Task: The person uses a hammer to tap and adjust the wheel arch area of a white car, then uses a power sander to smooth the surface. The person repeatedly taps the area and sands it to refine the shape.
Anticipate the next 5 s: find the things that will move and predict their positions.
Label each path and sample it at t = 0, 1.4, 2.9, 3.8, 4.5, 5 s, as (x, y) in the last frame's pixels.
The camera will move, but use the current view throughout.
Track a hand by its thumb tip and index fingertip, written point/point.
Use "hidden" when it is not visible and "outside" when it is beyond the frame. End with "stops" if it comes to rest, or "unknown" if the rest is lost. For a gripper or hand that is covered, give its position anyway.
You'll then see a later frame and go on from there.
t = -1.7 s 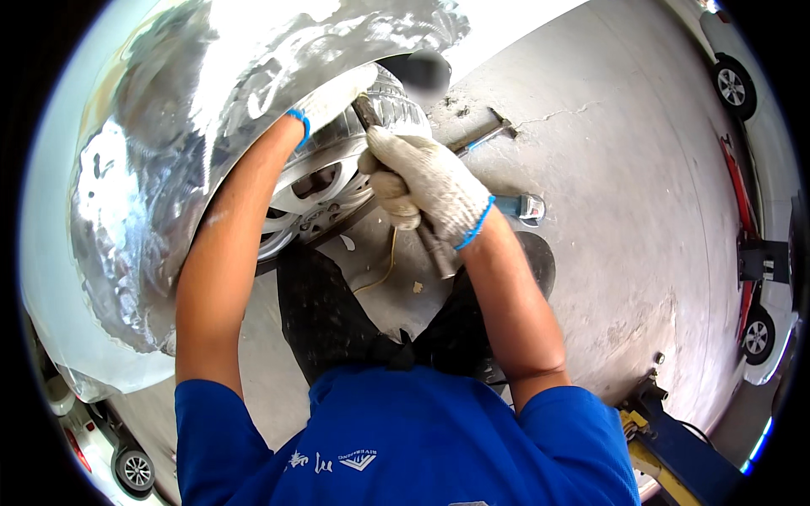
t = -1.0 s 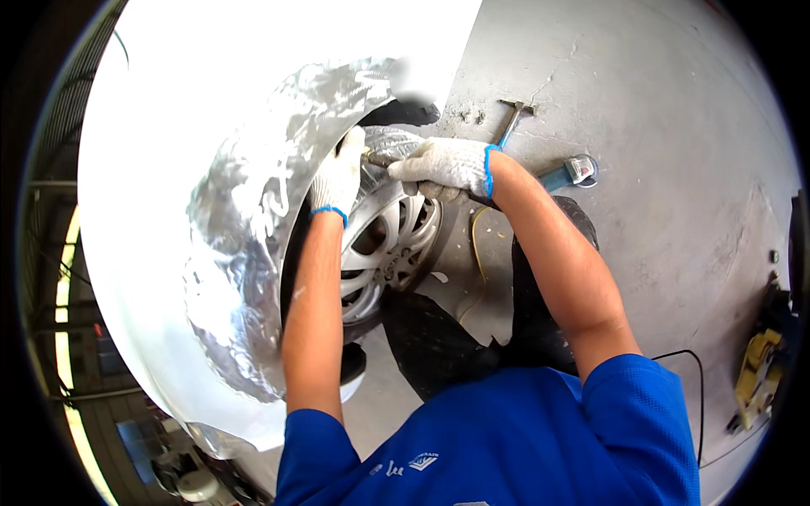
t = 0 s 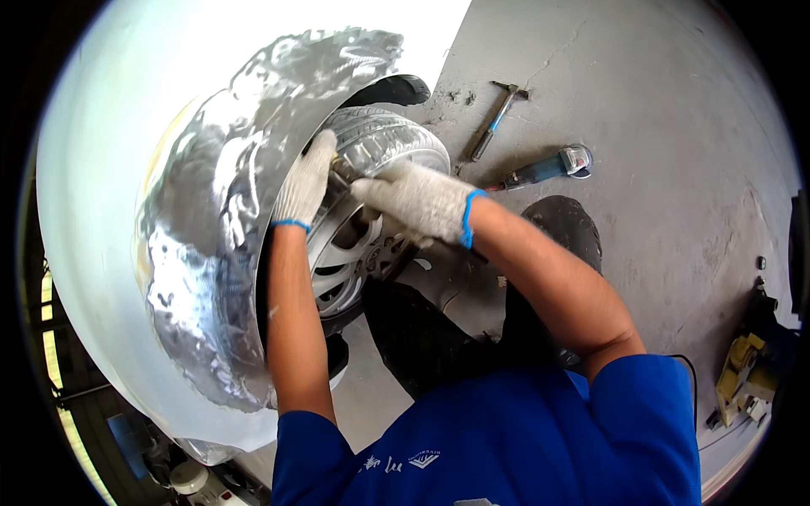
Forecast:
dark-handled metal pick hammer: (361, 187) (378, 179) (363, 199) (366, 199) (378, 236) (495, 154)
left hand: (330, 127)/(321, 129) (334, 121)/(325, 129) (321, 136)/(312, 135) (328, 126)/(328, 128) (329, 209)/(304, 205) (259, 274)/(254, 215)
right hand: (354, 189)/(378, 217) (358, 184)/(379, 212) (343, 207)/(358, 228) (345, 203)/(368, 225) (379, 255)/(394, 256) (497, 179)/(489, 176)

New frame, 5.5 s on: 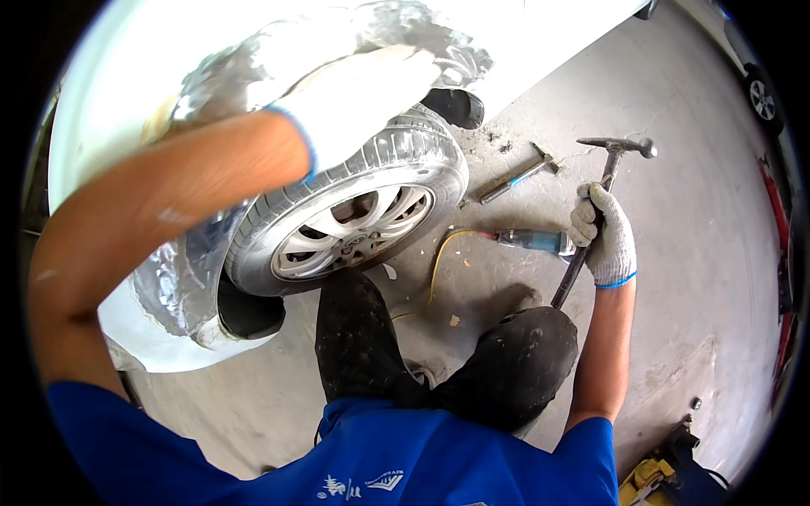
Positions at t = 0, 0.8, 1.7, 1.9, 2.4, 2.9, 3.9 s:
dark-handled metal pick hammer: (601, 197) (574, 136) (453, 168) (432, 167) (394, 185) (389, 186) (385, 182)
left hand: (379, 99)/(428, 73) (272, 190)/(310, 143) (219, 330)/(228, 301) (234, 266)/(244, 220) (225, 305)/(228, 263) (229, 272)/(241, 234) (223, 281)/(242, 247)
right hand: (595, 189)/(582, 190) (565, 90)/(547, 105) (454, 129)/(432, 157) (429, 130)/(406, 162) (388, 145)/(370, 182) (387, 144)/(366, 180) (381, 145)/(355, 193)

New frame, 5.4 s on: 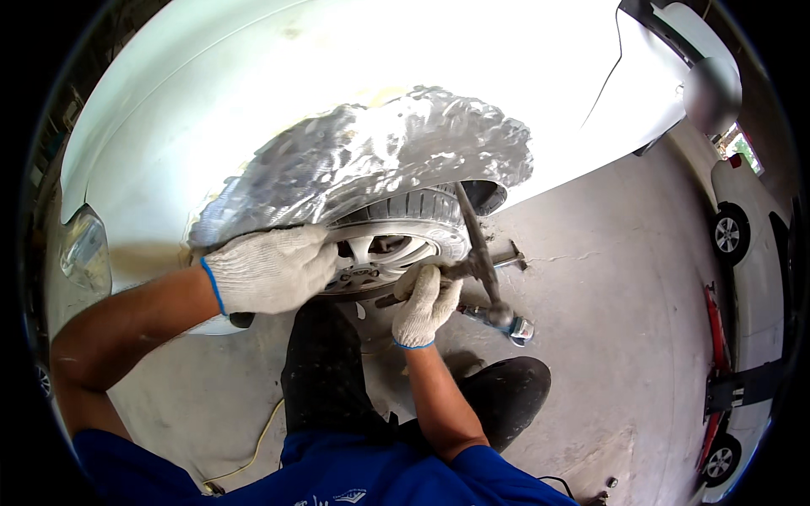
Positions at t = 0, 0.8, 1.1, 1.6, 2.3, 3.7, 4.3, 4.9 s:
dark-handled metal pick hammer: (445, 275) (430, 260) (442, 264) (500, 249) (508, 272) (543, 268) (594, 471) (463, 346)
left hand: (310, 275)/(334, 257) (318, 285)/(339, 271) (325, 280)/(348, 267) (372, 211)/(425, 181) (491, 179)/(521, 183) (441, 190)/(489, 183) (407, 184)/(462, 179) (426, 187)/(479, 181)
right hand: (430, 262)/(423, 261) (414, 253)/(413, 256) (419, 251)/(417, 254) (483, 233)/(478, 234) (514, 257)/(503, 264) (543, 260)/(539, 261) (601, 452)/(594, 459) (478, 336)/(446, 335)

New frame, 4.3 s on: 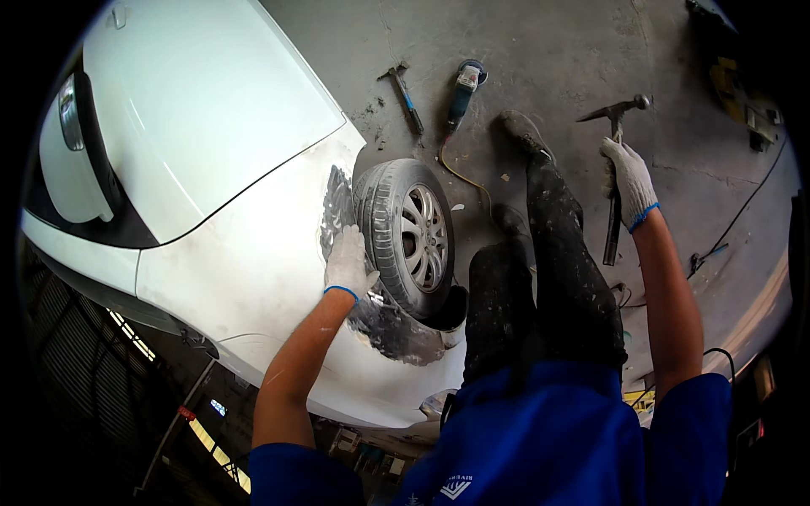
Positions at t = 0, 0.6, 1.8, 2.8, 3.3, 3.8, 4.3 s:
dark-handled metal pick hammer: (616, 162) (468, 244) (386, 238) (413, 232) (450, 255) (385, 239) (388, 236)
left hand: (374, 272)/(357, 232) (372, 257)/(354, 218) (375, 285)/(360, 240) (367, 244)/(353, 205) (364, 254)/(350, 213) (375, 301)/(365, 257) (376, 302)/(366, 257)
right hand: (602, 141)/(603, 154) (460, 243)/(461, 248) (380, 231)/(385, 231) (405, 229)/(410, 231) (441, 249)/(445, 253) (378, 234)/(385, 233) (378, 233)/(387, 234)

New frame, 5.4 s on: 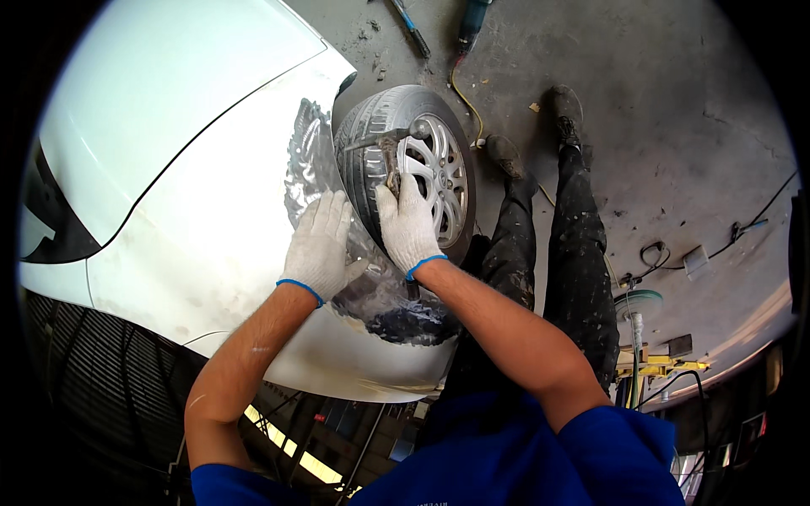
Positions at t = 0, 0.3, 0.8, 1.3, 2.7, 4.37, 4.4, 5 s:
dark-handled metal pick hammer: (395, 187) (385, 182) (378, 189) (485, 177) (397, 178) (663, 222) (663, 220) (643, 250)
left hand: (361, 259)/(344, 201) (360, 261)/(345, 201) (362, 261)/(350, 202) (368, 240)/(350, 185) (368, 255)/(346, 200) (440, 318)/(433, 286) (451, 319)/(440, 289) (384, 267)/(361, 227)
right hand: (379, 192)/(390, 187) (367, 187)/(380, 187) (369, 189)/(381, 187) (477, 181)/(486, 182) (385, 183)/(394, 176) (650, 205)/(655, 212) (651, 204)/(657, 211) (631, 237)/(636, 243)

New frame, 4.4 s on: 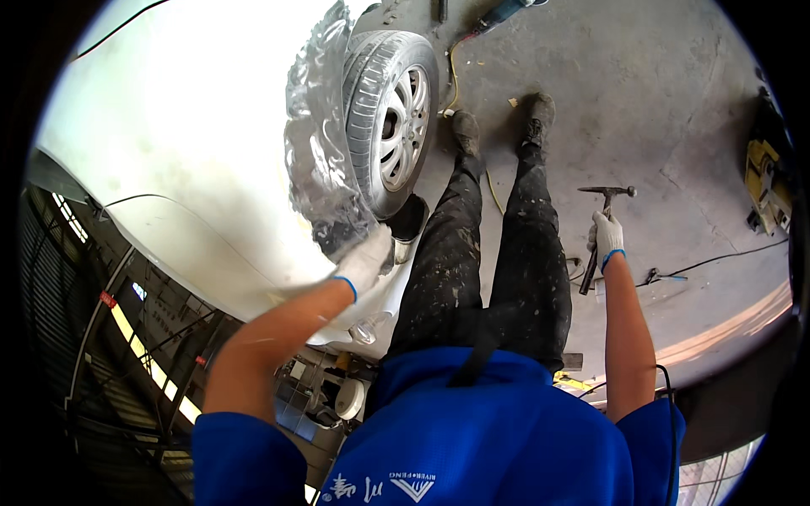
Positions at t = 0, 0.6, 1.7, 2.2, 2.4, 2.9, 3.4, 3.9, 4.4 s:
dark-handled metal pick hammer: (601, 226) (578, 244) (558, 263) (574, 271) (573, 279) (565, 275) (570, 277) (561, 272) (542, 245)
left hand: (383, 259)/(380, 227) (344, 181)/(338, 134) (353, 201)/(352, 157) (368, 257)/(374, 216) (363, 291)/(377, 254) (319, 172)/(322, 118) (325, 183)/(332, 135) (359, 271)/(371, 233) (344, 204)/(336, 153)
right hand: (595, 211)/(598, 217) (571, 230)/(573, 236) (550, 259)/(551, 262) (568, 263)/(568, 267) (567, 271)/(567, 276) (558, 269)/(560, 272) (562, 273)/(563, 274) (555, 268)/(555, 271) (535, 243)/(536, 244)

